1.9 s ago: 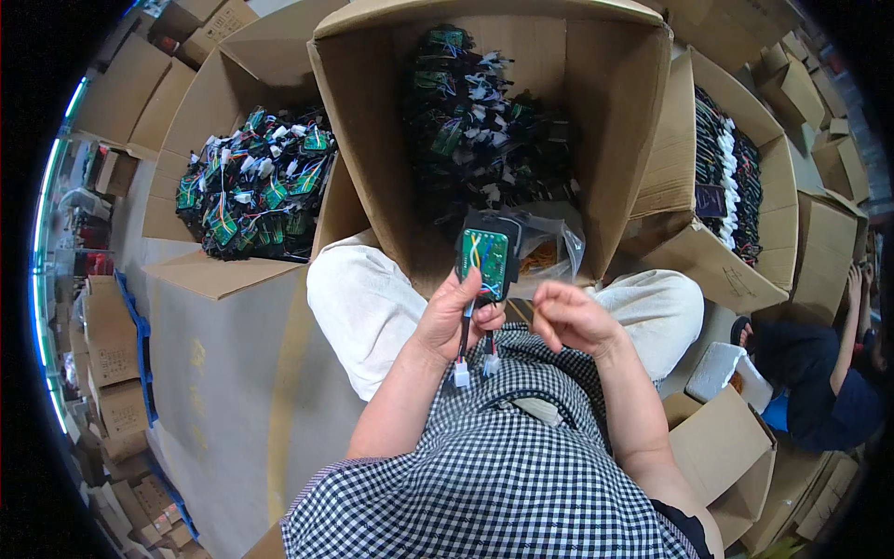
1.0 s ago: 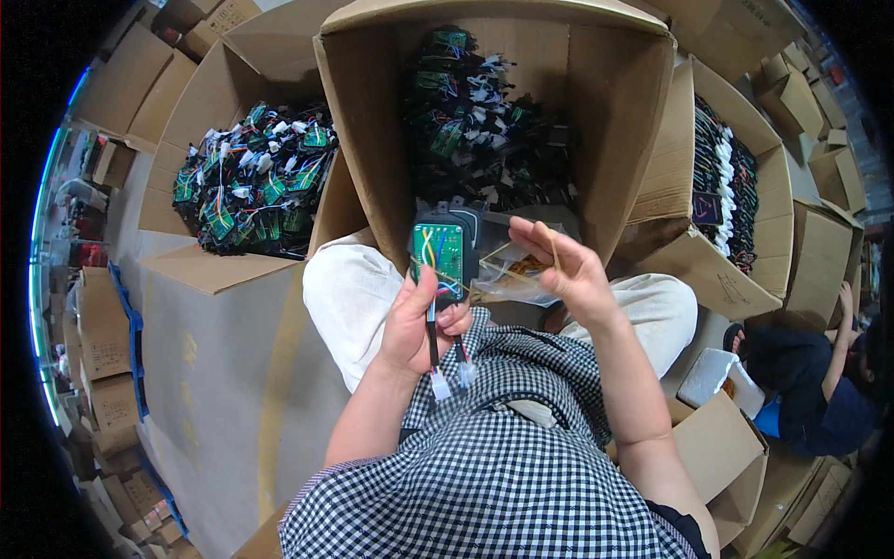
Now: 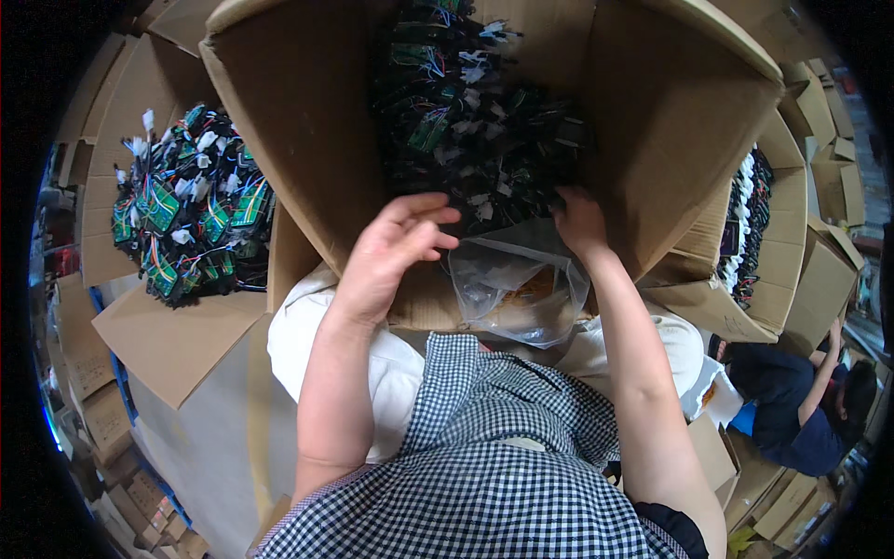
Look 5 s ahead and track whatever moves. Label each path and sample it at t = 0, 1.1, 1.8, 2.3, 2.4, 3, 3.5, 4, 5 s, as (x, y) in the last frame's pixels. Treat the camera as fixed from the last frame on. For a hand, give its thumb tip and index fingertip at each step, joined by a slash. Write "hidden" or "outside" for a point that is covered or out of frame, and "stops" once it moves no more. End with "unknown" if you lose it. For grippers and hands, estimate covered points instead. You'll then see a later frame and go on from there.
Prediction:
bundle of wired circuit board modules: hidden (476, 227) (536, 312) (490, 334) (507, 343) (432, 299) (401, 314) (418, 334) (456, 329)
yellow rubber band: hidden hidden hidden hidden hidden hidden hidden (514, 296) (538, 297)
left hand: (434, 225)/(441, 199) (468, 234)/(495, 215) (533, 354)/(512, 295) (500, 363)/(496, 296) (511, 375)/(503, 301) (440, 327)/(431, 303) (414, 339)/(406, 313) (427, 361)/(419, 334) (456, 358)/(457, 331)
right hand: (554, 207)/(560, 188) (533, 321)/(524, 301) (571, 312)/(534, 287) (538, 322)/(574, 244) (520, 311)/(528, 247) (518, 268)/(514, 249) (526, 306)/(525, 298) (519, 302)/(519, 291) (547, 290)/(548, 288)

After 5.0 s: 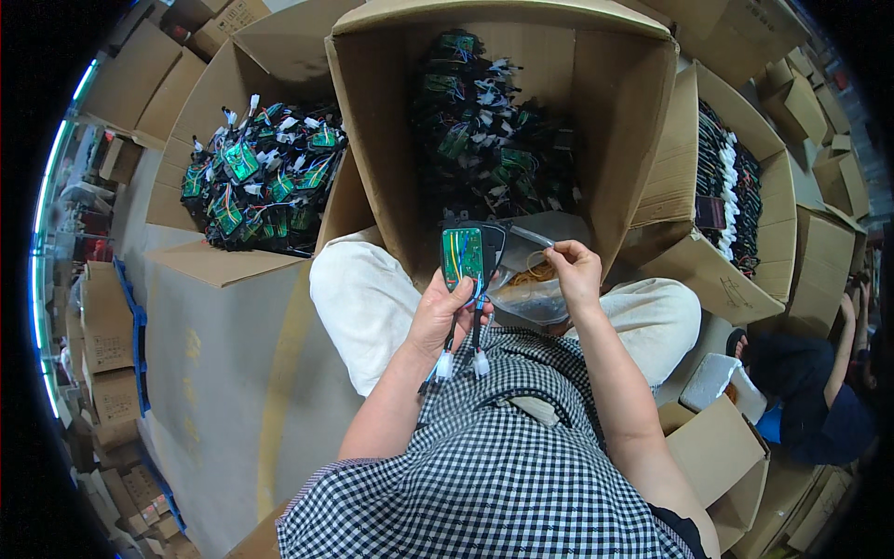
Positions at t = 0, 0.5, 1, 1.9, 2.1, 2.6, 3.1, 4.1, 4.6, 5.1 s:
bundle of wired circuit board modules: (468, 257) (494, 261) (474, 254) (492, 308) (238, 136) hidden hidden hidden hidden hidden
bundle of wired circuit board modules: hidden hidden hidden hidden hidden hidden hidden (540, 237) (476, 247) (490, 236)
left hand: (467, 277)/(469, 265) (485, 286)/(492, 270) (468, 279)/(477, 255) (469, 317)/(470, 289) (215, 199)/(249, 165) (465, 170)/(470, 172) (454, 166)/(460, 168) (417, 191)/(451, 181) (492, 270)/(494, 234) (486, 254)/(483, 232)
right hand: (546, 250)/(547, 249) (528, 262)/(531, 259) (626, 308)/(597, 271) (535, 289)/(515, 241) (585, 211)/(583, 202) (524, 165)/(532, 146) (572, 160)/(574, 154) (557, 247)/(546, 234) (509, 267)/(529, 232) (500, 206)/(509, 181)

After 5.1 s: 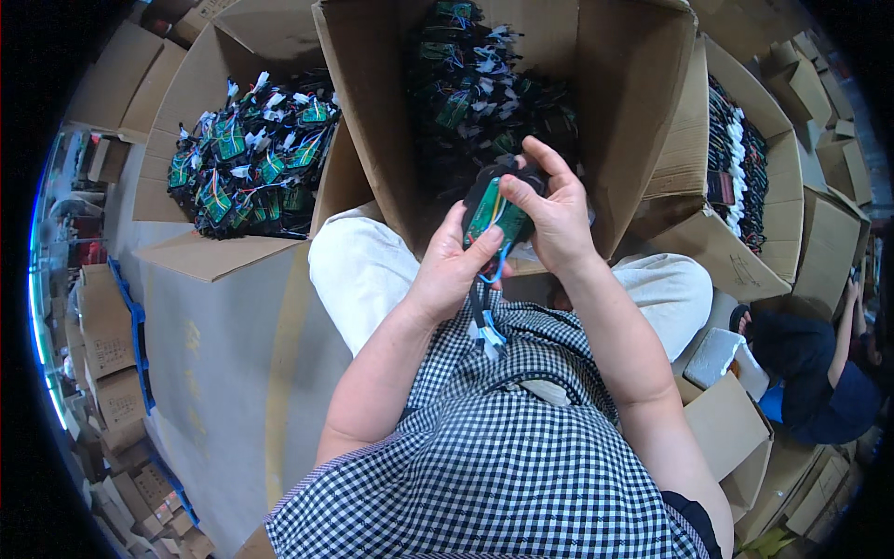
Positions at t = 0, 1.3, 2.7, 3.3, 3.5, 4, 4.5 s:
bundle of wired circuit board modules: (500, 210) (508, 244) (253, 120) hidden hidden hidden hidden
bundle of wired circuit board modules: hidden hidden hidden hidden hidden (538, 148) (508, 225)
left hand: (498, 230)/(492, 206) (495, 257)/(509, 238) (242, 189)/(279, 158) (439, 128)/(450, 129) (441, 124)/(450, 127) (490, 179)/(495, 153) (485, 228)/(509, 229)
right hand: (511, 177)/(519, 151) (545, 238)/(545, 227) (624, 177)/(618, 165) (540, 151)/(525, 135) (543, 151)/(532, 140) (537, 211)/(525, 200) (533, 303)/(530, 291)

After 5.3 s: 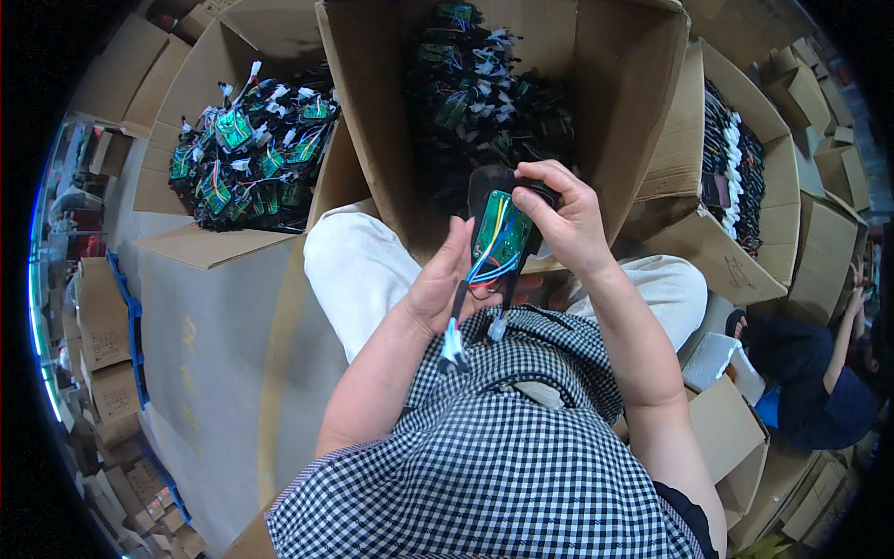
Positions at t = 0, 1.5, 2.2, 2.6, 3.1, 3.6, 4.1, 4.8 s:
bundle of wired circuit board modules: (503, 231) (455, 243) (499, 234) (492, 231) (511, 243) (503, 287) hidden hidden
yellow rubber band: hidden hidden hidden (530, 254) (559, 228) (519, 241) hidden hidden
left hand: (478, 227)/(509, 218) (460, 258)/(455, 250) (492, 254)/(496, 230) (477, 249)/(494, 224) (505, 265)/(505, 237) (492, 295)/(490, 268) (309, 119)/(362, 99) (441, 122)/(449, 135)
right hand: (517, 196)/(515, 172) (564, 242)/(565, 239) (531, 237)/(529, 229) (559, 257)/(550, 255) (538, 261)/(531, 190) (527, 279)/(507, 213) (565, 171)/(564, 165) (545, 153)/(551, 149)

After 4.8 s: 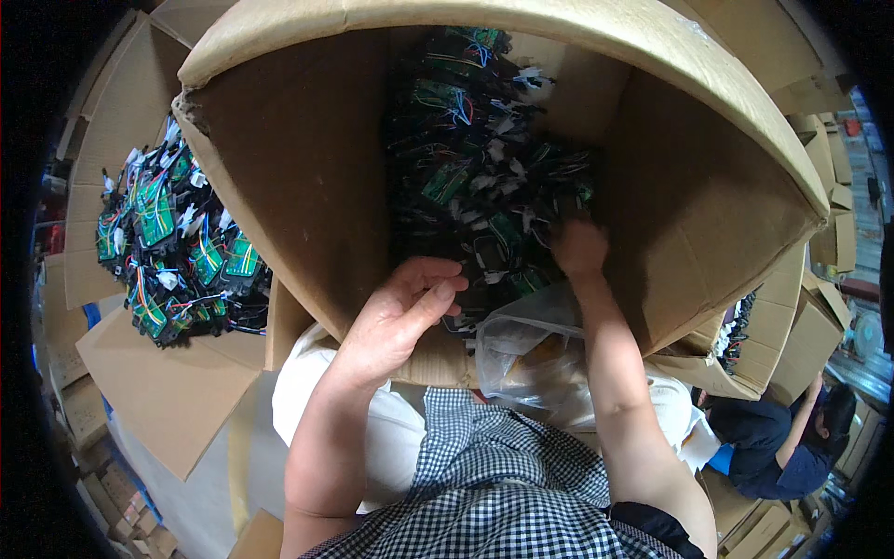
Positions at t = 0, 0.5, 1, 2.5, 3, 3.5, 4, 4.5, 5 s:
bundle of wired circuit board modules: hidden hidden (618, 250) (543, 474) (464, 399) (456, 389) (462, 410) (515, 420) (512, 446)
yellow rubber band: hidden hidden hidden hidden hidden hidden (555, 339) (560, 356) (566, 378)
left hand: (456, 286)/(459, 270) (471, 283)/(470, 264) (485, 301)/(468, 253) (484, 438)/(566, 416) (458, 433)/(446, 386) (445, 413)/(448, 385) (448, 432)/(456, 406) (498, 447)/(506, 416) (495, 470)/(500, 424)
right hand: (558, 232)/(566, 226) (561, 222)/(578, 216) (613, 264)/(617, 248) (549, 474)/(563, 445) (543, 336)/(540, 326) (554, 337)/(549, 327) (559, 335)/(561, 327) (547, 421)/(547, 412) (616, 490)/(592, 466)

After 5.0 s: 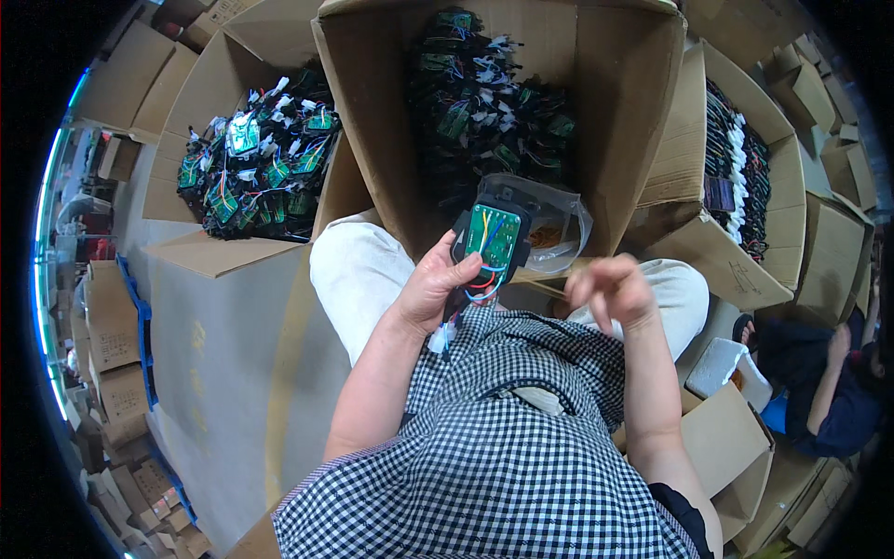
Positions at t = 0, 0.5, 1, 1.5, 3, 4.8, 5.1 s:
bundle of wired circuit board modules: (493, 239) (500, 253) (291, 141) hidden hidden hidden hidden
bundle of wired circuit board modules: hidden hidden hidden hidden hidden (482, 303) (472, 278)
left hand: (477, 251)/(484, 229) (478, 278)/(484, 252) (287, 189)/(315, 157) (460, 140)/(468, 142) (469, 154)/(471, 153) (463, 296)/(486, 274) (453, 273)/(475, 261)
right hand: (618, 304)/(581, 272) (559, 210)/(537, 190) (619, 184)/(616, 169) (571, 172)/(575, 156) (567, 201)/(574, 200) (546, 241)/(540, 236) (559, 232)/(554, 222)

